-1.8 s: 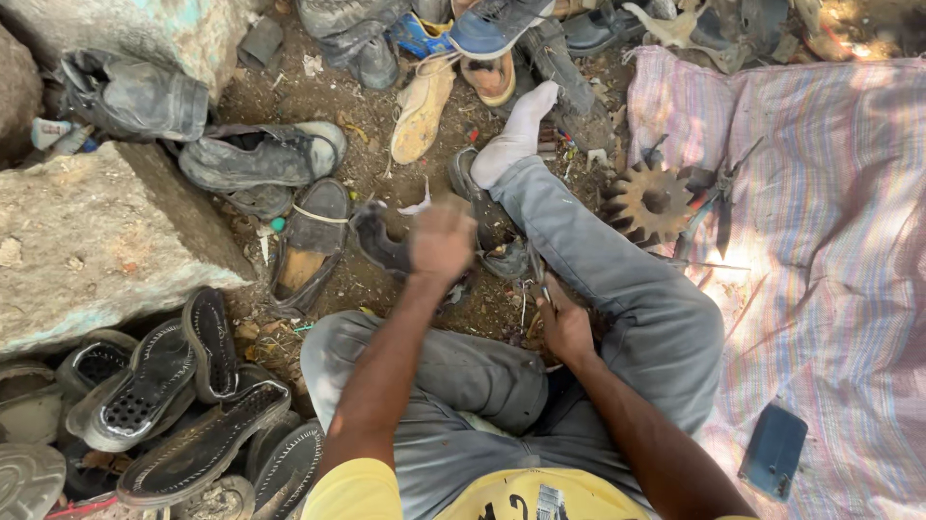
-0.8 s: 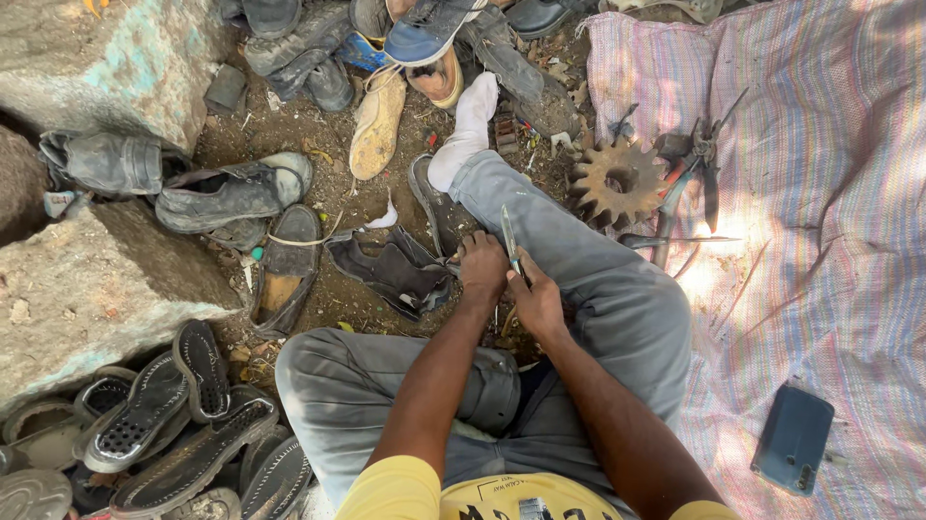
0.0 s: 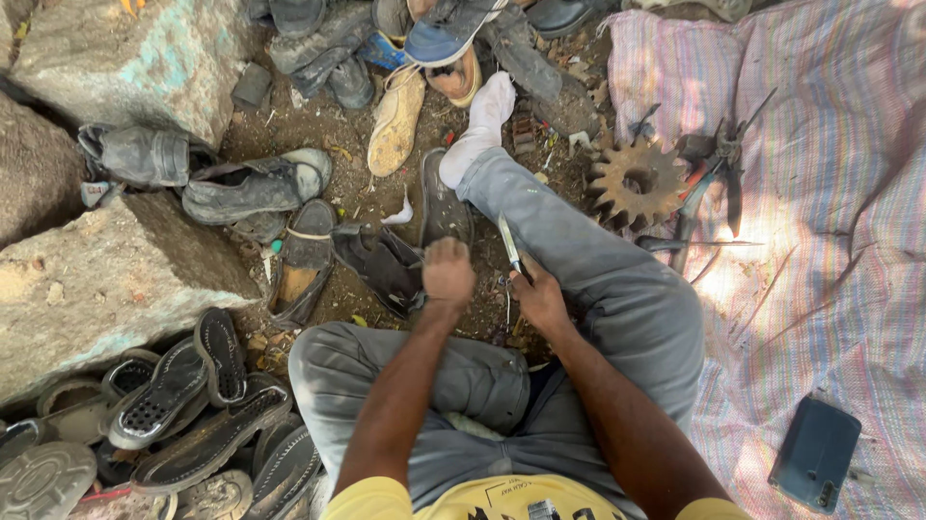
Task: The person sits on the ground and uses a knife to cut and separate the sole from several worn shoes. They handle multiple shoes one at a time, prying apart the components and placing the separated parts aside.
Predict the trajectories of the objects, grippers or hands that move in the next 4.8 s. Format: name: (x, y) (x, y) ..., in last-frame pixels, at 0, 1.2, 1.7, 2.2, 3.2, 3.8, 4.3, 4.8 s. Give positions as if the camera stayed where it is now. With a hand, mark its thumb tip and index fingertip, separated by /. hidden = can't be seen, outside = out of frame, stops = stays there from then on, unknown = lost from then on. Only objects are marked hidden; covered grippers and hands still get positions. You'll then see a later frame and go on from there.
blue-handled knife: (511, 248) (453, 258) (431, 312) (496, 277) (445, 283) (425, 287) (424, 268) (434, 309)
dark rubber shoe sole: (444, 207) (427, 194) (425, 186) (421, 210) (426, 209) (423, 218) (427, 219) (415, 216)
left hand: (463, 258)/(462, 250) (434, 256)/(438, 244) (421, 252)/(417, 246) (451, 274)/(433, 280) (435, 277)/(432, 292) (415, 296)/(414, 317) (413, 295)/(415, 312) (412, 259)/(395, 252)
right hand: (511, 276)/(514, 257) (458, 285)/(458, 268) (437, 328)/(427, 311) (509, 298)/(516, 291) (452, 308)/(454, 289) (428, 317)/(434, 302) (425, 307)/(430, 296) (432, 320)/(434, 304)

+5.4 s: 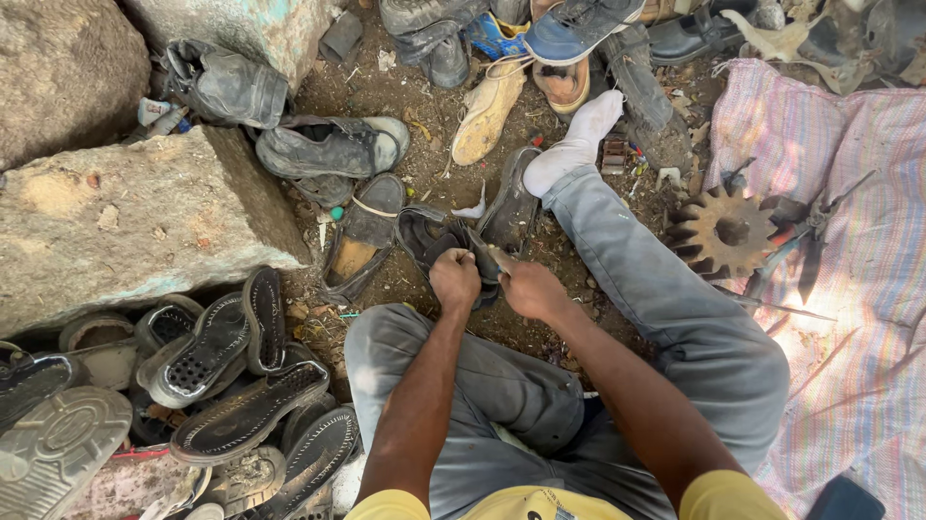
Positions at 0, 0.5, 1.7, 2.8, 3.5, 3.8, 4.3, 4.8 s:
blue-handled knife: (489, 257) (485, 254) (546, 318) (569, 319) stops
dark rubber shoe sole: (509, 209) (512, 208) (507, 207) (518, 185) (524, 208) (519, 205) (534, 209) (551, 215)
gray heel lining scrap: (512, 254) (512, 254) (512, 254) (492, 251) (528, 278) (543, 279) (724, 396) hidden
dark blue scrap strip: hidden hidden (423, 238) (447, 173) stops
left hand: (470, 253)/(467, 254) (472, 253)/(470, 255) (433, 246)/(415, 233) (513, 205)/(489, 213) (515, 241)/(488, 218) (504, 246)/(496, 237) (531, 249)/(510, 219) (546, 260)/(536, 259)
right hand: (502, 276)/(496, 247) (497, 276)/(488, 248) (555, 353)/(548, 315) (488, 275)/(500, 265) (519, 297)/(536, 279) (525, 278)/(529, 274) (699, 405)/(705, 400) outside

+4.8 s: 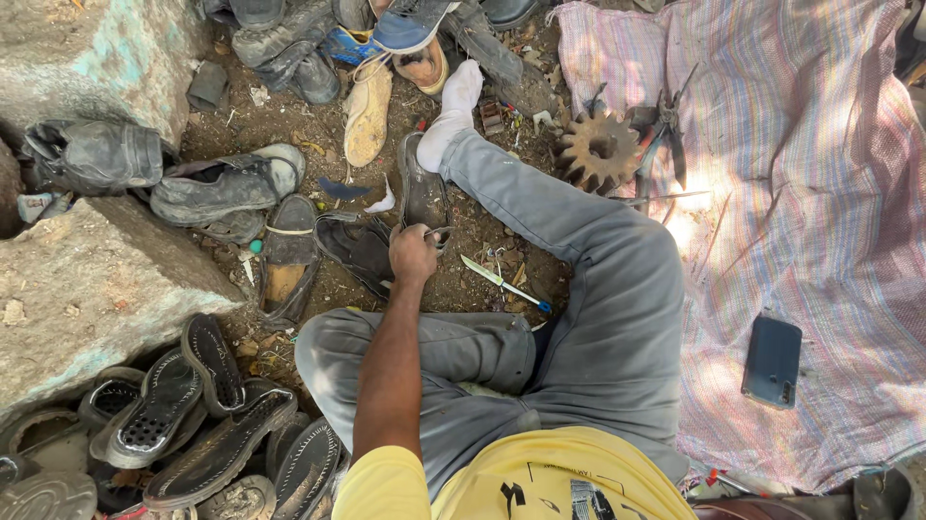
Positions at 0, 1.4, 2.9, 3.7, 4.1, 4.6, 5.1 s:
blue-handled knife: (503, 283) (482, 279) (427, 273) (454, 269) (434, 238) (444, 266) (434, 262)
dark rubber shoe sole: (422, 191) (401, 194) (396, 192) (389, 184) (397, 177) (406, 166) (402, 164)
left hand: (437, 233)/(429, 236) (425, 243)/(418, 242) (385, 216)/(385, 218) (396, 214)/(387, 210) (407, 218)/(388, 202) (413, 219)/(391, 195) (387, 213)/(381, 210)
right hand: (815, 394)/(819, 396) (497, 291)/(502, 291) (402, 278)/(406, 285) (451, 270)/(457, 277) (435, 244)/(436, 240) (447, 264)/(454, 264) (440, 265)/(450, 264)

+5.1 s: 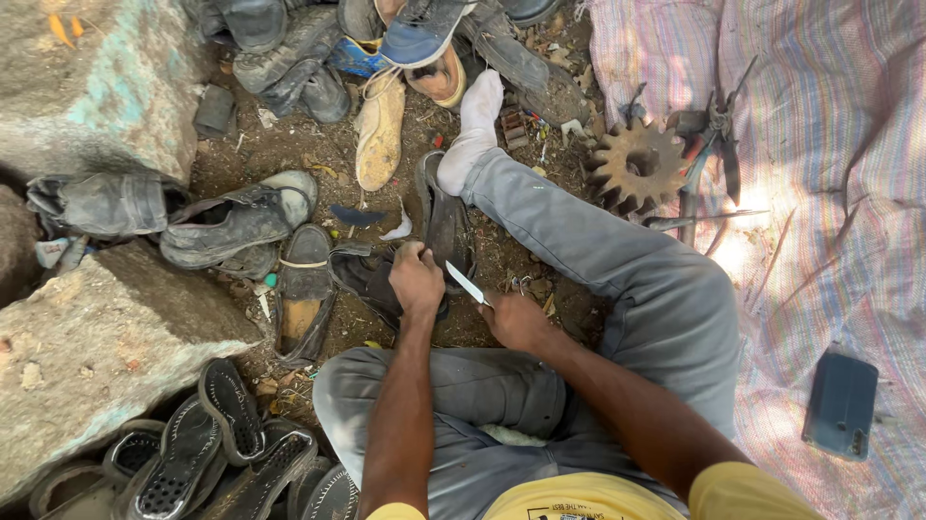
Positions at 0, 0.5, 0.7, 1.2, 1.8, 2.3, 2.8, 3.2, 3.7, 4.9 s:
blue-handled knife: (472, 289) (486, 278) (515, 345) (518, 348) (503, 318) (501, 290) (602, 291) (698, 292) (518, 299) (491, 303)
dark rubber shoe sole: (446, 220) (448, 235) (448, 235) (448, 235) (448, 235) (448, 235) (439, 257) (417, 312) outside hidden
black shoe upper: (366, 280) (366, 280) (366, 280) (382, 294) (398, 285) (419, 292) hidden hidden hidden hidden
gray-brown insole: (447, 227) (410, 281) (463, 283) (460, 295) (447, 286) (454, 282) hidden hidden hidden hidden
left hand: (426, 250)/(420, 247) (411, 334)/(403, 334) (446, 340)/(451, 339) (400, 304)/(401, 299) (417, 309)/(412, 300) (424, 295)/(430, 290) (452, 275)/(444, 283) (420, 311)/(427, 314) outside (345, 155)/(318, 143)
right hand: (481, 309)/(491, 307) (480, 306)/(487, 296) (477, 316)/(481, 292) (479, 327)/(478, 297) (467, 316)/(467, 284) (477, 311)/(487, 294) (755, 283)/(777, 273) (665, 288)/(667, 272) (501, 320)/(502, 308) (495, 330)/(505, 323)

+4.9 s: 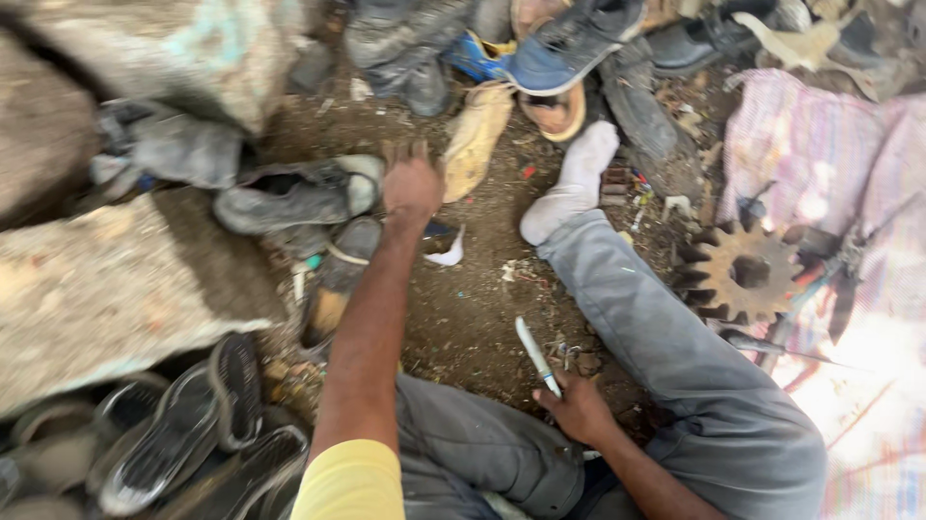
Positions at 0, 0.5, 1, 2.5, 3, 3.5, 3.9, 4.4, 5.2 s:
blue-handled knife: (540, 361) (537, 365) (551, 349) (554, 394) (552, 345) (572, 347) (569, 346) (565, 356) (560, 371)
cream lace-up shoe: (473, 142) (462, 184) (487, 229) (492, 301) (493, 348) (491, 335) (502, 328) (500, 330) (450, 301)
left hand: (439, 161)/(415, 140) (475, 221)/(455, 201) (514, 281)/(466, 244) (510, 346)/(511, 334) (447, 317)/(448, 295) (424, 308)/(448, 304) (459, 323)/(457, 315) (451, 302)/(451, 324) (396, 292)/(384, 295)
right hand: (536, 392)/(546, 385) (535, 394)/(546, 388) (545, 382)/(558, 378) (543, 373)/(532, 354) (540, 409)/(559, 347) (557, 386)/(558, 347) (553, 374)/(553, 344) (540, 383)/(543, 358) (549, 374)/(555, 350)

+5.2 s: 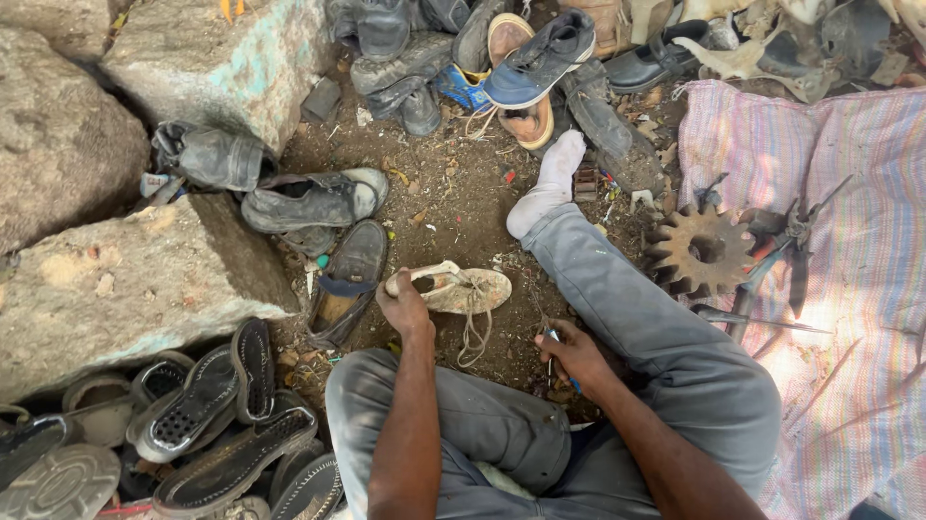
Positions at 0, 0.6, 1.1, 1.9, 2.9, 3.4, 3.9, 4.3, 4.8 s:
blue-handled knife: (550, 338) (544, 323) (536, 323) (538, 332) (541, 312) (543, 316) (546, 313) (549, 314) (566, 315)
cream lace-up shoe: (451, 290) (417, 217) (443, 177) hidden hidden hidden hidden hidden hidden
tan suede shoe: (525, 116) (525, 116) (525, 116) (525, 116) (509, 132) (449, 311) hidden hidden hidden
blue sneaker with white sole: (538, 61) (538, 61) (538, 61) (538, 61) (553, 48) (497, 178) (497, 178) (481, 160) (496, 320)
left hand: (401, 269)/(391, 276) (385, 247)/(392, 235) (425, 206)/(432, 208) (280, 15)/(275, 24) (525, 138)/(500, 144) (454, 341)/(428, 333) (384, 106)/(361, 85) (492, 201)/(475, 187) (459, 310)/(456, 294)

